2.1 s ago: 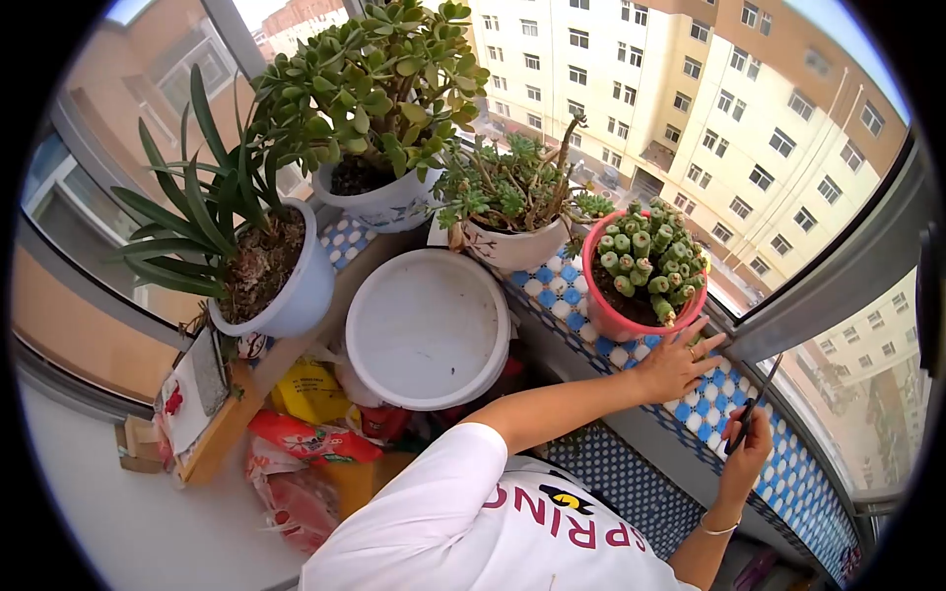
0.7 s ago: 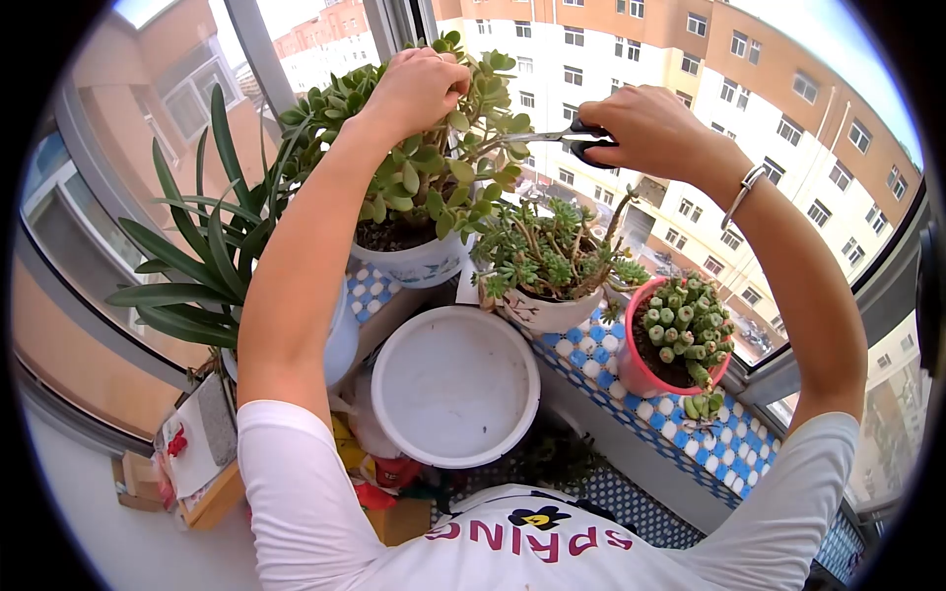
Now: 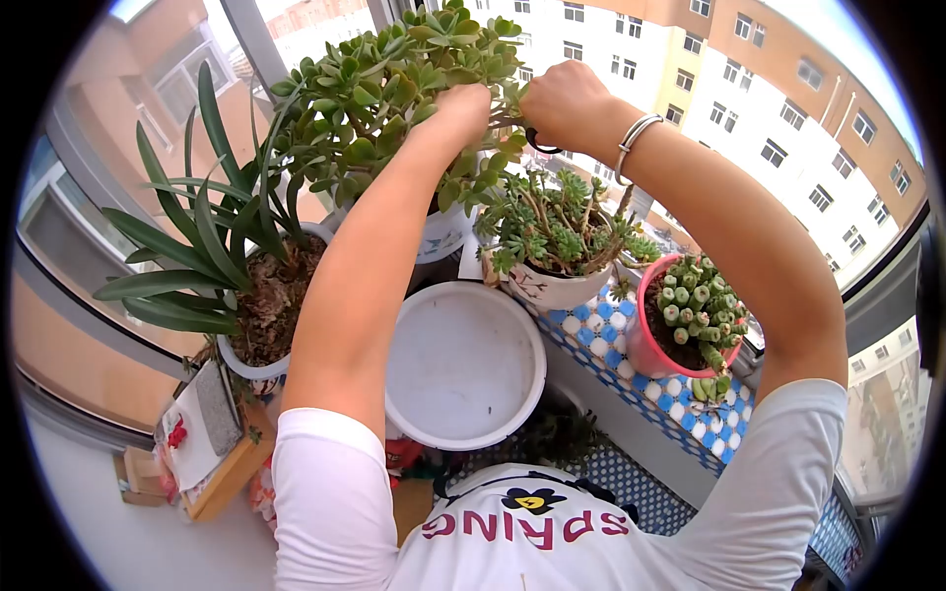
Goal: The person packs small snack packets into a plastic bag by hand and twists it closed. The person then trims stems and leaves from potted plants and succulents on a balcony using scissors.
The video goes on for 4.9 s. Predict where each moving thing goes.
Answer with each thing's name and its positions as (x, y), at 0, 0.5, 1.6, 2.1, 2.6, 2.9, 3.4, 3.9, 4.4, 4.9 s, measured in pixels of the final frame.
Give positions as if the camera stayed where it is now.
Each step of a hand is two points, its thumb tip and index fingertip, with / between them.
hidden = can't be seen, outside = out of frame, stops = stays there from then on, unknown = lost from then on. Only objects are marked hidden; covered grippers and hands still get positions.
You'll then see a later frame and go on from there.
black-handled scissors: (532, 133) (527, 129) (530, 75) (502, 75) (543, 78) (537, 69) (514, 59) (494, 68) (553, 36) (771, 188)
left hand: (471, 124)/(468, 120) (478, 118)/(477, 117) (466, 82)/(466, 88) (463, 82)/(466, 86) (468, 89)/(470, 96) (480, 97)/(482, 104) (461, 90)/(470, 100) (462, 89)/(469, 97) (510, 101)/(512, 126) (646, 408)/(648, 421)
right hand: (545, 134)/(556, 118) (541, 133)/(553, 120) (555, 71)/(564, 61) (536, 63)/(548, 68) (574, 71)/(574, 60) (571, 61)/(574, 55) (539, 36)/(548, 39) (529, 47)/(545, 57) (584, 36)/(602, 35) (755, 209)/(740, 180)

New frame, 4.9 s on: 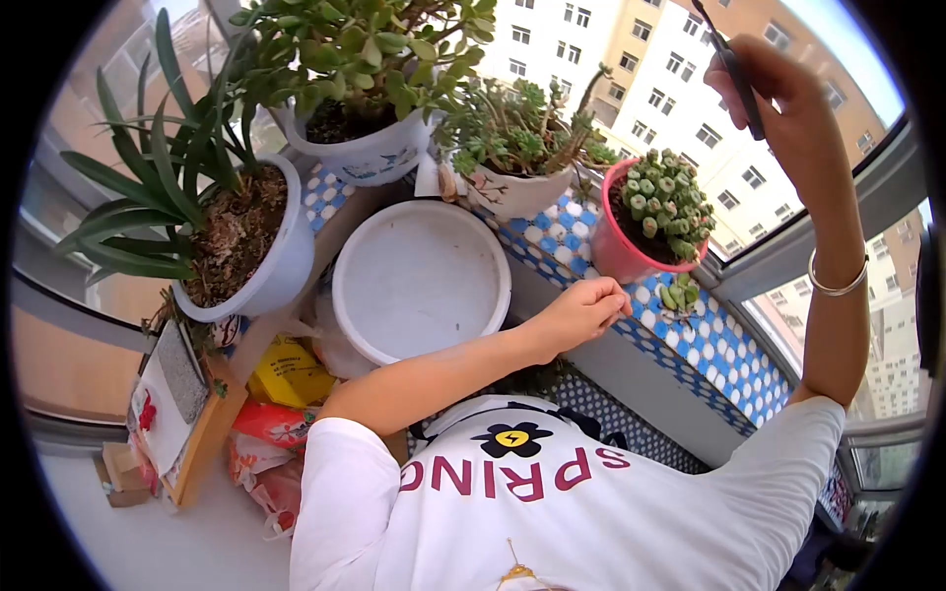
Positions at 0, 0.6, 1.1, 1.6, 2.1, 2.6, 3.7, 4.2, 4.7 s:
black-handled scissors: (729, 62) (763, 347) (644, 318) (325, 350) (251, 338) (277, 301) hidden hidden (249, 225)
left hand: (624, 300)/(627, 315) (694, 297)/(696, 284) (573, 389)/(586, 378) (138, 329)/(133, 315) (165, 200)/(180, 198) (173, 247)/(178, 221) (185, 266)/(182, 265) (187, 275)/(186, 266) (201, 285)/(197, 280)
right hand: (716, 77)/(698, 57) (750, 355)/(744, 363) (627, 336)/(622, 333) (322, 382)/(343, 375) (249, 365)/(269, 364) (280, 327)/(286, 322) (235, 271)/(248, 241) (227, 266)/(228, 241) (252, 233)/(257, 213)

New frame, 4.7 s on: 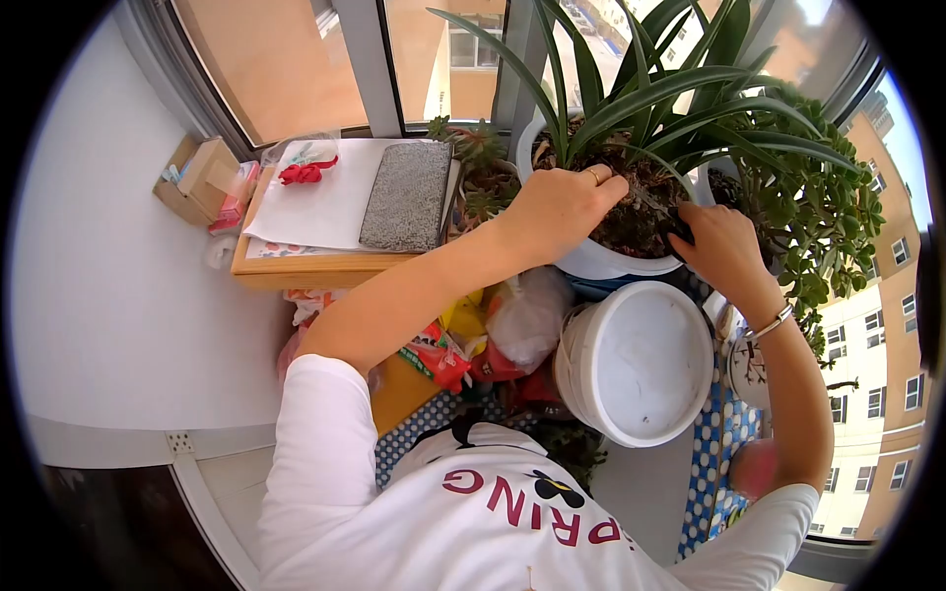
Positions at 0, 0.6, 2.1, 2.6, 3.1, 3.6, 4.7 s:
black-handled scissors: (677, 226) (671, 248) (583, 314) (574, 320) (574, 325) (574, 320) (617, 463)
left hand: (603, 206)/(604, 199) (479, 131)/(484, 127) (496, 172)/(499, 172) (500, 172)/(506, 167) (492, 175)/(494, 175) (494, 172)/(499, 170) (724, 435)/(740, 441)
right hand: (675, 235)/(693, 230) (682, 277)/(694, 266) (597, 345)/(617, 332) (594, 349)/(602, 331) (592, 356)/(601, 336) (591, 350)/(599, 331) (616, 485)/(629, 479)

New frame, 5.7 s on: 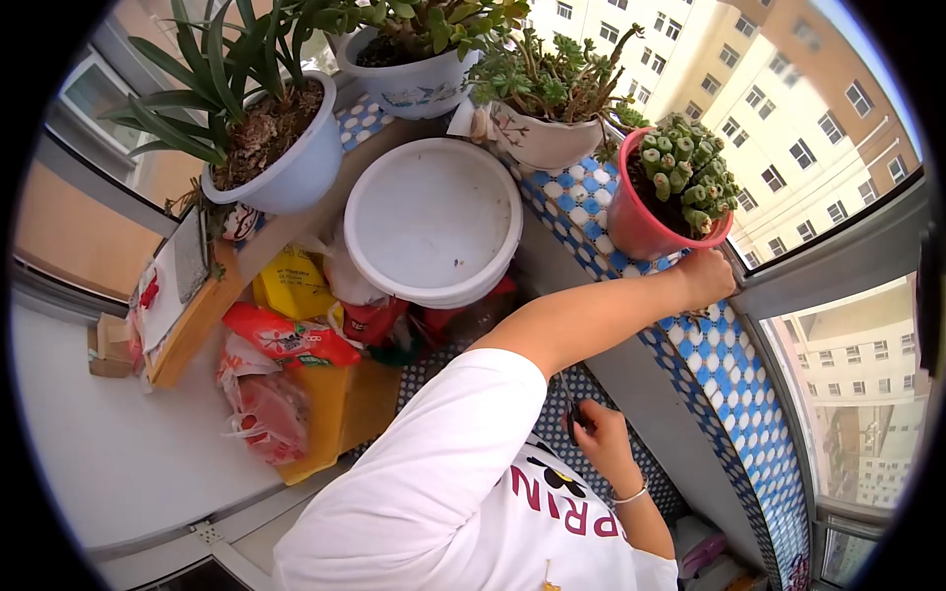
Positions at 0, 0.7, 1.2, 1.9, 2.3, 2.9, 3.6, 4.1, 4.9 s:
black-handled scissors: (573, 409) (485, 352) (276, 267) (238, 227) (234, 241) (224, 228) (223, 239) (230, 244) (249, 282)
left hand: (709, 286)/(706, 284) (379, 286)/(380, 263) (205, 244)/(192, 224) (186, 199)/(190, 198) (193, 189)/(196, 179) (199, 198)/(198, 187) (219, 189)/(228, 189) (198, 168)/(208, 164) (183, 208)/(186, 202)
right hand: (571, 427)/(576, 416) (485, 367)/(489, 368) (280, 277)/(290, 269) (229, 231)/(243, 242) (228, 243)/(241, 251) (218, 217)/(225, 231) (215, 229)/(223, 239) (224, 249)/(234, 259) (250, 290)/(262, 289)

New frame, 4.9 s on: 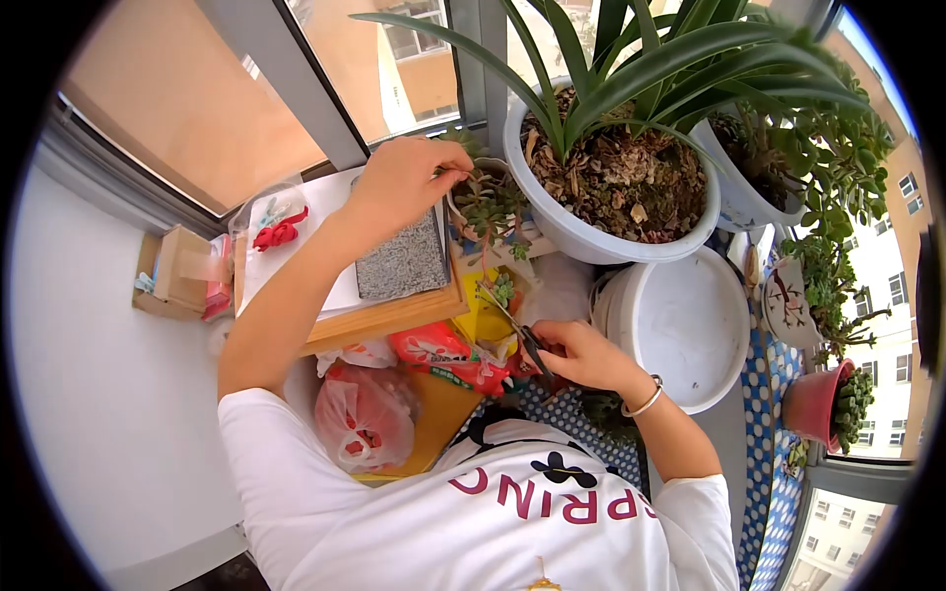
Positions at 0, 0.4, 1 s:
black-handled scissors: (523, 337) (566, 369) (770, 415)
thin succulent sprig with reddish stem: (464, 149) (450, 148) (726, 390)
left hand: (455, 173)/(461, 165) (434, 140)/(449, 132) (712, 380)/(718, 369)
right hand: (532, 355)/(536, 352) (565, 392)/(568, 383) (740, 422)/(746, 403)

